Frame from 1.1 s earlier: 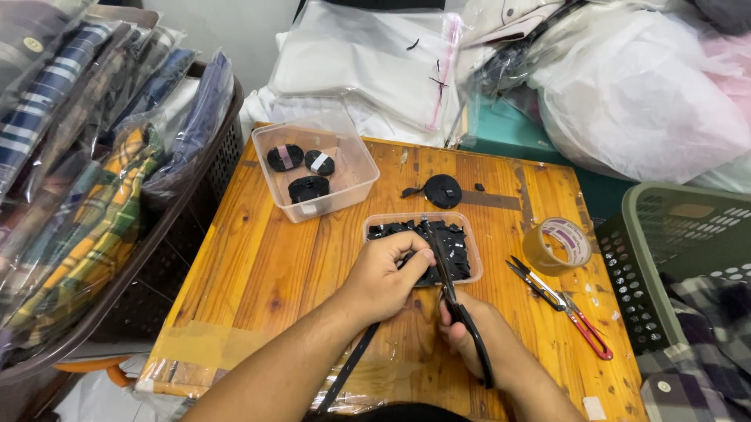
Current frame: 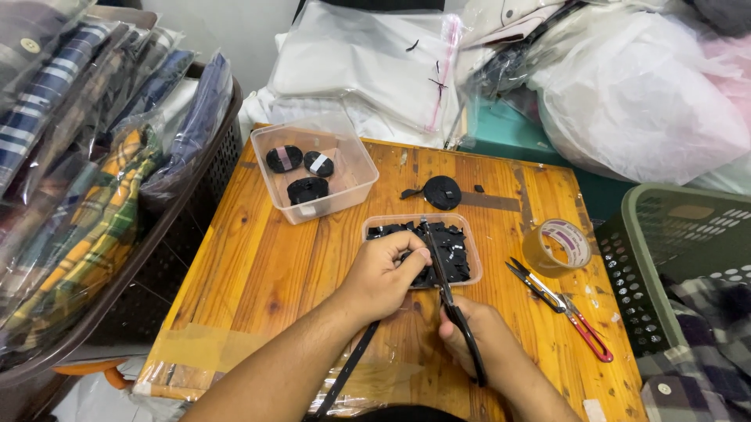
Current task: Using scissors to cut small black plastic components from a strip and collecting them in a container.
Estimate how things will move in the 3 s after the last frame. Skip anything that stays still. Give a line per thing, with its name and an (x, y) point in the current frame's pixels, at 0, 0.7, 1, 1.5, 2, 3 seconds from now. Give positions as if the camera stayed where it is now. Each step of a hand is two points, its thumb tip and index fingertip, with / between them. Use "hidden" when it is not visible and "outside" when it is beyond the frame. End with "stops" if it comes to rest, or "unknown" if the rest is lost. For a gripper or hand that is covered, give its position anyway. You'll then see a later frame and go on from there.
large black-handled scissors: (449, 300) (521, 282) (553, 279) (584, 276) (534, 281) (485, 298)
long black strip: (363, 345) (364, 358) (355, 350) (331, 332) (373, 347) (375, 344)
left hand: (425, 251)/(428, 266) (433, 292)/(437, 311) (438, 289)/(434, 303) (389, 250)/(405, 244) (450, 301)/(455, 278) (424, 248)/(427, 256)
right hand: (440, 326)/(451, 334) (462, 296)/(489, 299) (494, 279)/(519, 291) (524, 269)/(543, 283) (476, 295)/(503, 297) (495, 330)/(461, 319)

